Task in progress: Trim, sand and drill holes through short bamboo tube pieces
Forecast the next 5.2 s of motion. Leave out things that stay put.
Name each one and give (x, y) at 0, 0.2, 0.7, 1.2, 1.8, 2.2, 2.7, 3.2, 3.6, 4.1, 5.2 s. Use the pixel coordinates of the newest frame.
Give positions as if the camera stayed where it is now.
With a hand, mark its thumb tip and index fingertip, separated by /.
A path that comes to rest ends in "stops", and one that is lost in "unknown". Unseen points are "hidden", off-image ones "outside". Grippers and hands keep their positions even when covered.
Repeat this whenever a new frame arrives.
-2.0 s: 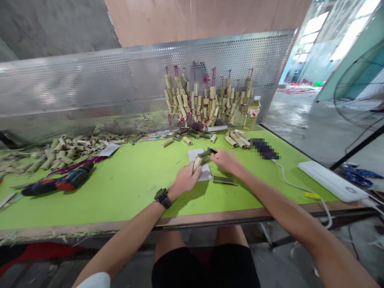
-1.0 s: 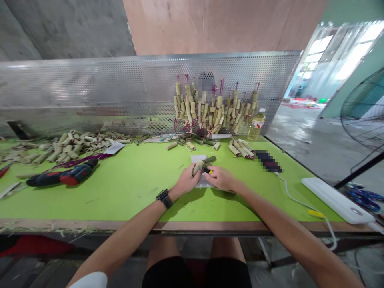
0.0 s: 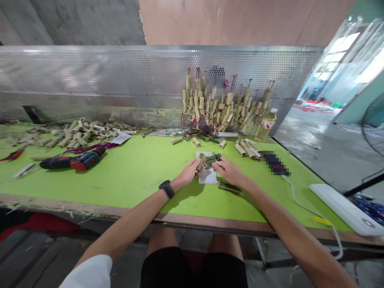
black and yellow utility knife: (219, 164) (216, 165) (213, 168) (214, 169) stops
left hand: (202, 156)/(202, 168) (203, 158)/(200, 167) (206, 165)/(203, 167) (205, 166)/(204, 169) (205, 170)/(204, 173) stops
right hand: (211, 163)/(216, 173) (209, 165)/(212, 172) (209, 168)/(209, 174) (207, 171)/(210, 178) stops

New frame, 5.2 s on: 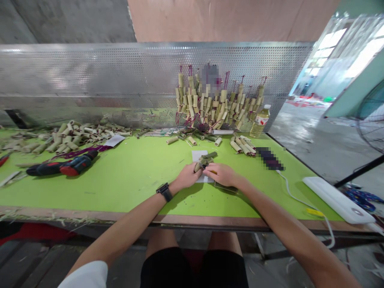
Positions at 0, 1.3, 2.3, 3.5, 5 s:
black and yellow utility knife: (210, 170) (210, 170) (210, 171) (213, 165) (215, 159)
right hand: (203, 172)/(207, 178) (203, 172)/(208, 178) (203, 173)/(208, 179) (207, 166)/(209, 172) (211, 161)/(222, 174)

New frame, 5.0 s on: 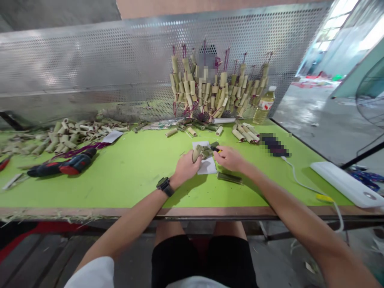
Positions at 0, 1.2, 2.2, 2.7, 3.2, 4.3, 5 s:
black and yellow utility knife: (217, 150) hidden (226, 145) (211, 159) (218, 149) (212, 159) (210, 156)

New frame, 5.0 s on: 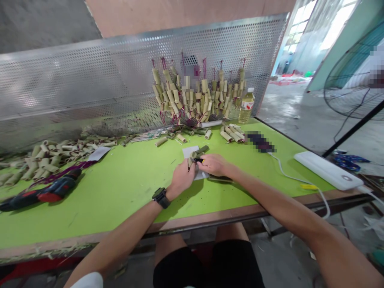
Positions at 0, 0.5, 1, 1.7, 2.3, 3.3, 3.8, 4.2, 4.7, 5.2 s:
black and yellow utility knife: (201, 161) (211, 146) (203, 162) (203, 161) (206, 156) (222, 142) (203, 161) (202, 160) (209, 150) (202, 160)
right hand: (196, 165)/(207, 173) (207, 149)/(219, 159) (198, 165)/(211, 175) (198, 164)/(209, 172) (201, 159)/(215, 168) (213, 146)/(223, 156) (198, 165)/(211, 174) (197, 165)/(210, 173) (203, 152)/(217, 163) (197, 162)/(209, 173)

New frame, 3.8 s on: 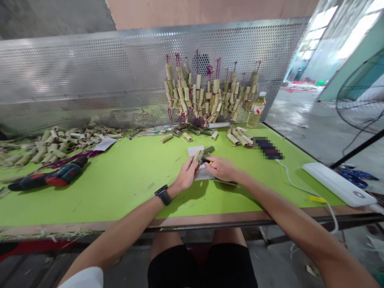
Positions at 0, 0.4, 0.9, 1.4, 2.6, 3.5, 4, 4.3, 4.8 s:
black and yellow utility knife: (209, 162) (208, 161) (216, 151) (208, 160) (208, 160) (210, 161) (211, 157) (219, 147) (217, 152)
left hand: (200, 157)/(201, 162) (201, 157)/(199, 166) (202, 157)/(200, 164) (202, 157)/(202, 160) (203, 158)/(201, 165) (205, 159)/(201, 161) (205, 160)/(202, 163) (205, 159)/(202, 158) (193, 152)/(197, 154)
right hand: (203, 164)/(216, 175) (202, 165)/(215, 174) (210, 153)/(223, 165) (203, 162)/(214, 174) (204, 162)/(214, 174) (204, 164)/(217, 174) (208, 157)/(218, 167) (216, 149)/(225, 160) (210, 157)/(213, 163)

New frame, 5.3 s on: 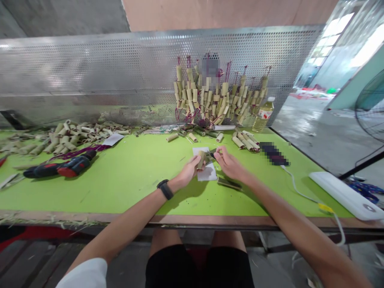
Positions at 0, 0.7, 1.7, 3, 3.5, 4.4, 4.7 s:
black and yellow utility knife: (217, 152) (215, 164) (216, 161) (221, 158) (219, 159) (217, 160) (217, 163)
left hand: (203, 154)/(204, 159) (211, 161)/(210, 161) (209, 161)/(206, 161) (203, 156)/(203, 154) (207, 160)/(205, 156) (202, 155)/(204, 158) (205, 157)/(207, 156)
right hand: (214, 153)/(212, 156) (214, 153)/(216, 169) (217, 152)/(218, 169) (220, 149)/(224, 163) (218, 152)/(222, 165) (217, 153)/(218, 168) (215, 153)/(220, 168)

